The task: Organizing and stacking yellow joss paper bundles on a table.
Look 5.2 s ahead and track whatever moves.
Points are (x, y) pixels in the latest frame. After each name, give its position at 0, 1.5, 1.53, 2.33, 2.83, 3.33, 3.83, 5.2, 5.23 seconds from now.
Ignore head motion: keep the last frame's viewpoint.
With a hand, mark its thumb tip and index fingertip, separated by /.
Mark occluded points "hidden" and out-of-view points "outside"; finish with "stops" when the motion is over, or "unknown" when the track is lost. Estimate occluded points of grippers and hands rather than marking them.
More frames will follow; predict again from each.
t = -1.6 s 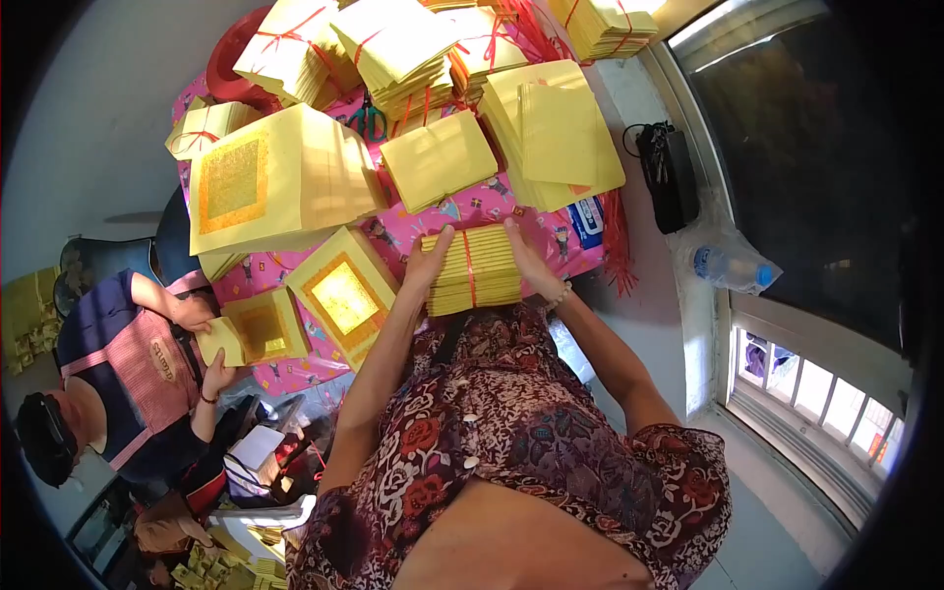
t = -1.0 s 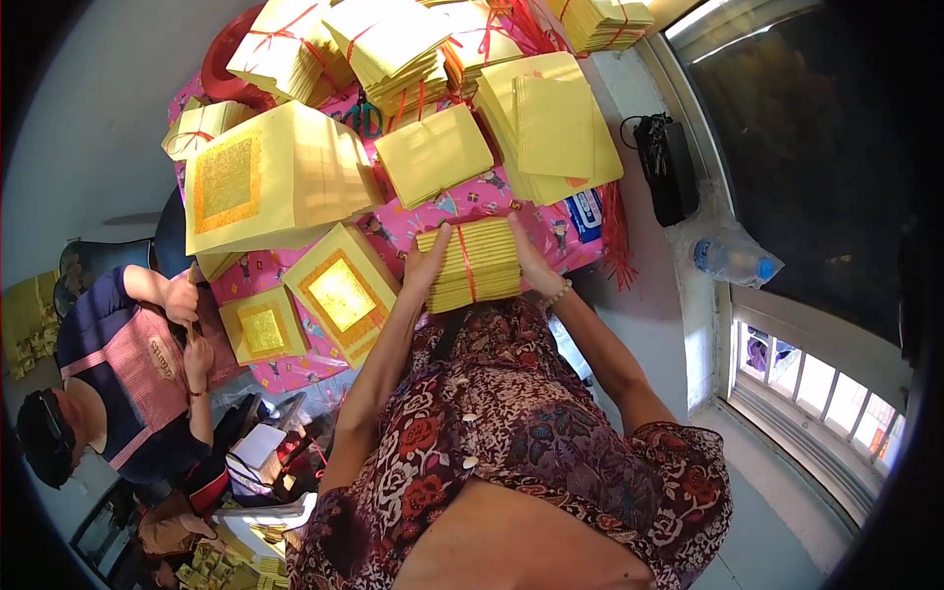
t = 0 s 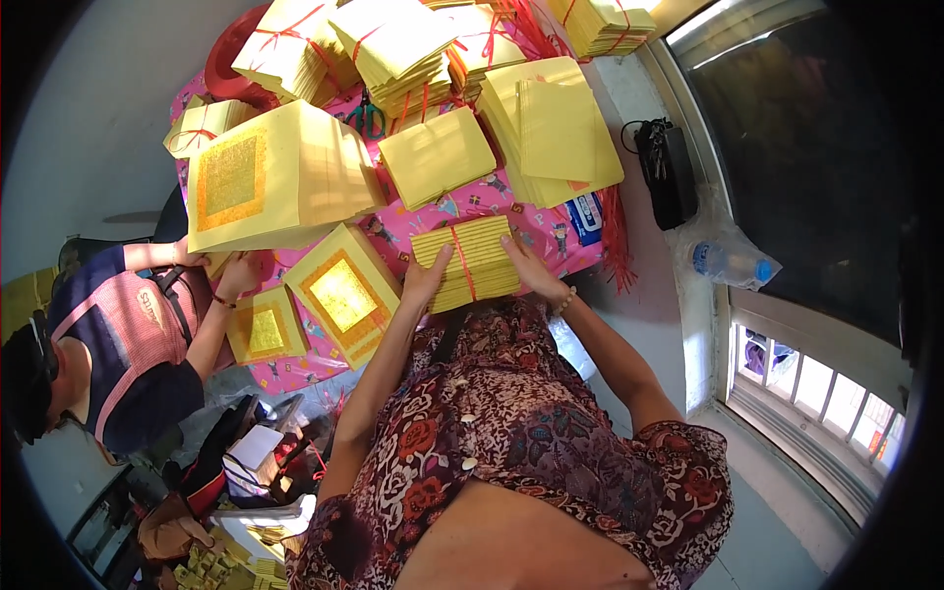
left hand: (451, 249)/(437, 244) (418, 238)/(432, 234) (412, 234)/(432, 234) (422, 240)/(426, 232) (445, 268)/(419, 242) (449, 249)/(416, 228) (451, 238)/(433, 228) (445, 254)/(421, 238) (446, 255)/(420, 237)
right hand: (503, 237)/(494, 228) (511, 230)/(494, 232) (514, 225)/(493, 231) (523, 233)/(518, 227) (507, 271)/(516, 233) (497, 253)/(510, 229) (503, 230)/(508, 221) (517, 250)/(507, 243) (515, 250)/(508, 244)

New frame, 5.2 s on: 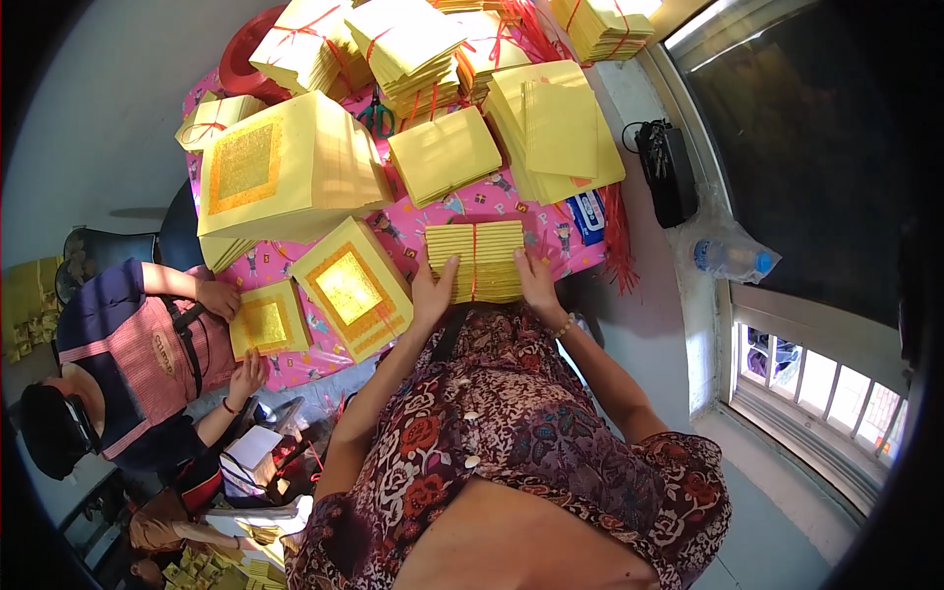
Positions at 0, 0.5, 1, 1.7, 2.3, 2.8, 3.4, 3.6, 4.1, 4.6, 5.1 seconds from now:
yellow joss paper bundle tied with red ribbon: (475, 261) (474, 262) (471, 260) (474, 257) (501, 212) (593, 109) outside outside outside stops
left hand: (450, 254)/(425, 237) (453, 260)/(425, 237) (453, 256)/(444, 247) (447, 233)/(429, 221) (404, 191)/(444, 200) (495, 94)/(495, 75) (488, 215)/(483, 187) (485, 228)/(479, 203) (475, 240)/(467, 217) (400, 283)/(398, 276) (405, 325)/(390, 308)
right hand: (518, 250)/(511, 245) (512, 254)/(513, 252) (514, 248)/(518, 250) (523, 237)/(524, 226) (539, 267)/(567, 175) (651, 151)/(603, 128) outside/(650, 1) outside/(641, 0) (653, 19)/(679, 36) (427, 277)/(424, 266) (431, 302)/(423, 289)

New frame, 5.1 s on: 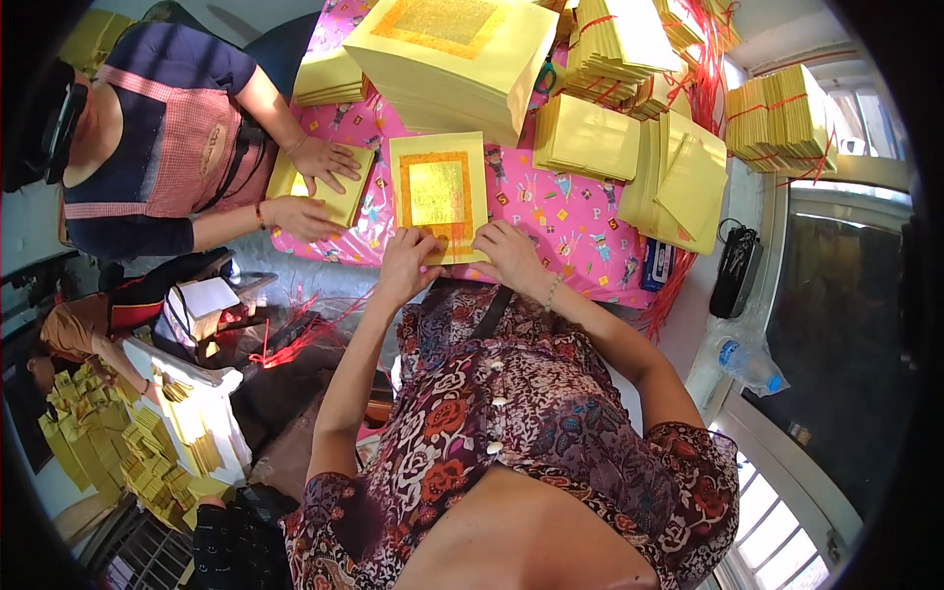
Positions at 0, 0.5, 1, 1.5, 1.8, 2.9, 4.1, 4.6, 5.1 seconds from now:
thin set of gold-foil joss paper sheets: (438, 195) (442, 187) (443, 183) (440, 181) (443, 177) (444, 157) (452, 161) stops
left hand: (439, 272)/(437, 248) (444, 250)/(441, 243) (444, 244)/(440, 237) (443, 240)/(438, 236) (439, 242)/(435, 231) (414, 170)/(403, 165) (423, 169)/(404, 165) (426, 169)/(403, 163) (431, 171)/(426, 164)
right hand: (476, 266)/(478, 249) (481, 244)/(487, 238) (480, 237)/(486, 233) (479, 236)/(483, 229) (482, 226)/(484, 220) (478, 168)/(493, 177) (486, 166)/(501, 178) stops

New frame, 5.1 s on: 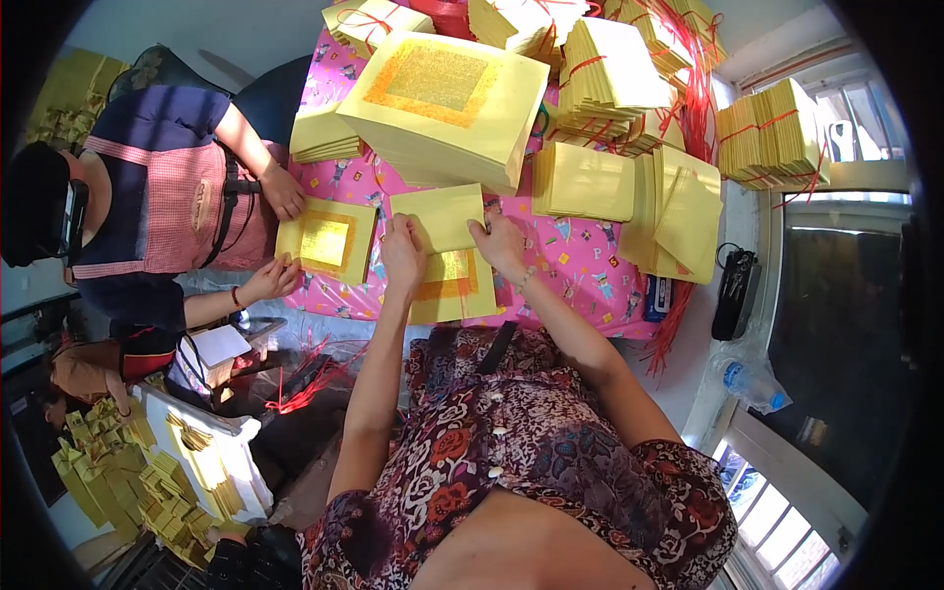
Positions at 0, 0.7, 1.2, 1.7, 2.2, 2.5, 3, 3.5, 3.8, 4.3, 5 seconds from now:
thin set of gold-foil joss paper sheets: (438, 218) (438, 213) (440, 215) (440, 215) (451, 216) (535, 244) (547, 266) stops
thin set of gold-foil joss paper sheets: hidden hidden hidden hidden hidden (442, 245) (442, 245) (444, 247) (443, 246) (444, 246) (442, 224)
left hand: (417, 232)/(411, 227) (439, 242)/(427, 238) (425, 253)/(418, 245) (413, 246)/(408, 235) (419, 243)/(400, 227) (462, 277)/(441, 248) (450, 318)/(451, 290) (453, 308)/(444, 300) (450, 303)/(444, 302) (452, 304)/(444, 304) (417, 241)/(406, 232)
right hand: (470, 223)/(484, 230) (452, 247)/(463, 242) (450, 249)/(463, 244) (446, 250)/(458, 231) (479, 232)/(501, 208) (560, 260)/(559, 253) (551, 277)/(562, 261) (485, 305)/(487, 297) (483, 299)/(487, 296) (484, 300)/(487, 294) (479, 226)/(486, 224)

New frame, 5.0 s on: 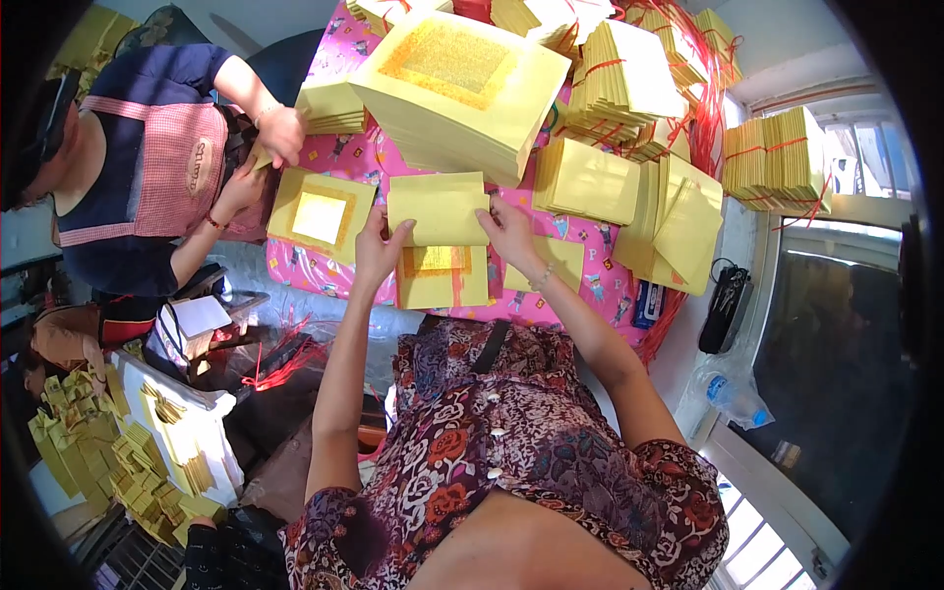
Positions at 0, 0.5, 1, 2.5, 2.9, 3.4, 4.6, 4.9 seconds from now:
thin set of gold-foil joss paper sheets: (438, 209) (436, 209) (435, 210) (439, 206) (438, 204) (437, 206) (511, 238) (551, 261)
left hand: (411, 225)/(401, 215) (407, 204)/(392, 198) (409, 208)/(378, 196) (440, 228)/(422, 212) (424, 237)/(415, 218) (413, 240)/(411, 221) (468, 259)/(456, 233) (471, 269)/(465, 243)
right hand: (476, 215)/(483, 214) (473, 193)/(479, 200) (473, 192)/(481, 198) (449, 239)/(458, 237) (445, 238)/(459, 234) (437, 241)/(458, 235) (541, 266)/(547, 254) (576, 286)/(581, 281)

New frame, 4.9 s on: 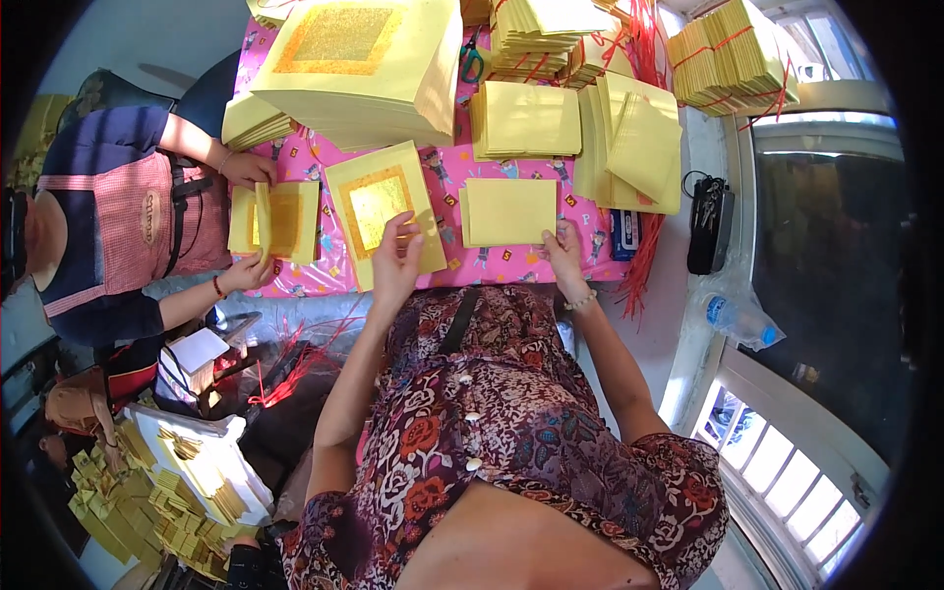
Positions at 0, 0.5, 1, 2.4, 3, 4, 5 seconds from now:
thin set of gold-foil joss paper sheets: (382, 211) (382, 211) (382, 211) (380, 209) (375, 185) stops
left hand: (422, 238)/(410, 213) (395, 261)/(389, 249) (406, 281)/(400, 255) (391, 272)/(387, 259) (359, 214)/(342, 198) (407, 218)/(379, 183) (407, 227)/(376, 186)
right hand: (542, 231)/(546, 225) (538, 227)/(544, 222) (532, 231)/(538, 223) (431, 245)/(436, 236) (410, 191)/(417, 181) (405, 175)/(426, 180) (406, 212)/(413, 205)

